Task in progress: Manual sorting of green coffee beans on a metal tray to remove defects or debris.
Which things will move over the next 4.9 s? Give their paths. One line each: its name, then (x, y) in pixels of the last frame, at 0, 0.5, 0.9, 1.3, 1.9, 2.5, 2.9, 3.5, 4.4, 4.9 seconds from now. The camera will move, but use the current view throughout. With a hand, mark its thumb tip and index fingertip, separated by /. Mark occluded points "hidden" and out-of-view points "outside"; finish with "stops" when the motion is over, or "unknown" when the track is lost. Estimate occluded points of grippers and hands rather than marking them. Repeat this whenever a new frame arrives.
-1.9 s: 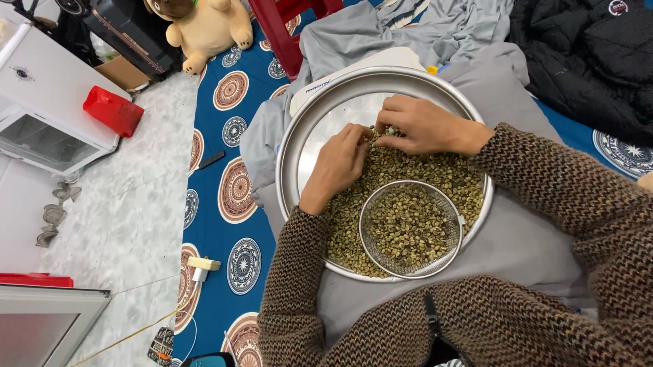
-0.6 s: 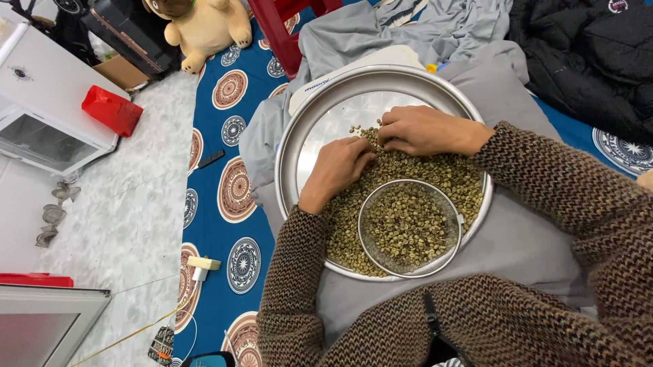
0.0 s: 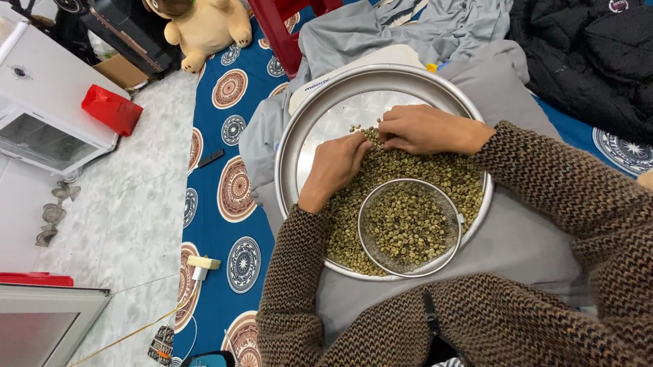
left hand: (368, 141)/(361, 149) (369, 143)/(361, 150) (369, 144)/(365, 147) (368, 145)/(366, 146) (368, 147)/(367, 147) (367, 147)/(367, 147) (366, 147)/(366, 145) (372, 158)/(370, 153) (366, 145)/(362, 146) (368, 143)/(365, 144)
right hand: (385, 145)/(390, 140) (385, 143)/(389, 140) (386, 141)/(385, 136) (385, 140)/(385, 134) (383, 139)/(383, 134) (384, 134)/(379, 129) (386, 143)/(385, 136) (393, 151)/(384, 143) (385, 141)/(390, 133) (387, 139)/(394, 134)

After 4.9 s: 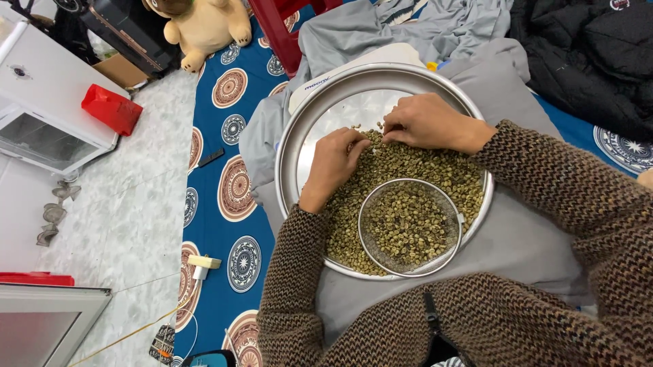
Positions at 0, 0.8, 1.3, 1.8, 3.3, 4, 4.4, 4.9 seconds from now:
left hand: (368, 141)/(364, 143) (405, 188)/(407, 183) (379, 165)/(374, 152) (366, 139)/(363, 142) (373, 155)/(372, 150) (374, 154)/(369, 152) (365, 144)/(361, 142) (375, 157)/(371, 153)
right hand: (387, 137)/(393, 132) (388, 134)/(390, 129) (388, 140)/(389, 131) (391, 160)/(380, 145) (382, 163)/(388, 163) (391, 164)/(380, 146) (386, 141)/(391, 135) (386, 139)/(395, 131)

